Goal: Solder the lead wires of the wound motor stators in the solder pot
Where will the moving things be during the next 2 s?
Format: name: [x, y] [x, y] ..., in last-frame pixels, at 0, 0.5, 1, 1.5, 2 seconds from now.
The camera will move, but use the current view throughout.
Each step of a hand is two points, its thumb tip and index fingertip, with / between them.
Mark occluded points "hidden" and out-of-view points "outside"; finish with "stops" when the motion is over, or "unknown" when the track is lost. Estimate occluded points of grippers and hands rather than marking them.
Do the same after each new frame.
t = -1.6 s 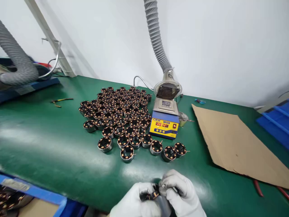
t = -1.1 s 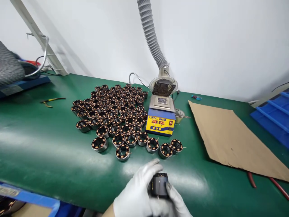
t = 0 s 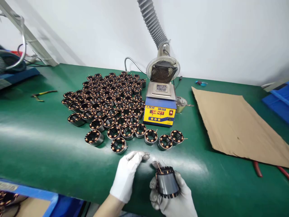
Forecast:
copper-wound motor stator: [168, 182] [165, 184] [166, 181] [157, 181] [157, 182]
left hand: [145, 155]/[150, 160] [150, 160]/[153, 162] [144, 153]/[144, 147] [150, 163]/[149, 152] [153, 165]/[152, 152]
right hand: [174, 171]/[156, 173] [170, 171]/[153, 184] [154, 189]/[161, 167] [145, 183]/[157, 175] [146, 184]/[157, 178]

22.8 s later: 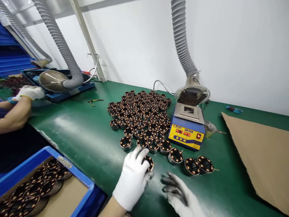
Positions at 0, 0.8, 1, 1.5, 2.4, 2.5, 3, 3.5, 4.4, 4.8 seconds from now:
copper-wound motor stator: [147, 165] [169, 204] [172, 195] [179, 197] [180, 196] [182, 195] [180, 202] [175, 199] [173, 199] [172, 199]
left hand: [148, 170]/[149, 169] [177, 213]/[179, 191] [172, 212]/[177, 188] [168, 175]/[170, 172] [162, 161]/[160, 159] [171, 185]/[167, 164] [166, 163]/[165, 161] [174, 178]/[173, 167] [174, 185]/[171, 174] [168, 160]/[165, 157]
right hand: [168, 191]/[166, 175] [200, 193]/[195, 187] [180, 195]/[166, 186] [187, 190]/[171, 184] [188, 190]/[171, 185] [189, 185]/[171, 181] [187, 190]/[166, 188] [161, 202]/[172, 191] [164, 197]/[172, 192] [164, 198]/[171, 193]

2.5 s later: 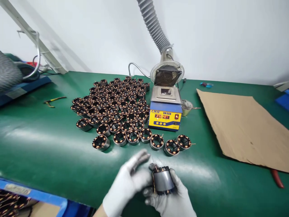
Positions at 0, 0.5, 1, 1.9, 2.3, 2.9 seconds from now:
copper-wound motor stator: [163, 180] [162, 188] [158, 185] stops
left hand: [152, 174]/[148, 153] [144, 155]/[145, 151] [153, 168]/[154, 155] [155, 174]/[152, 162] [146, 152]/[145, 147] [150, 166]/[150, 157]
right hand: [169, 169]/[152, 170] [167, 174]/[148, 179] [145, 192]/[155, 178] [148, 187]/[156, 177] [148, 187]/[155, 178] [147, 187]/[157, 171]

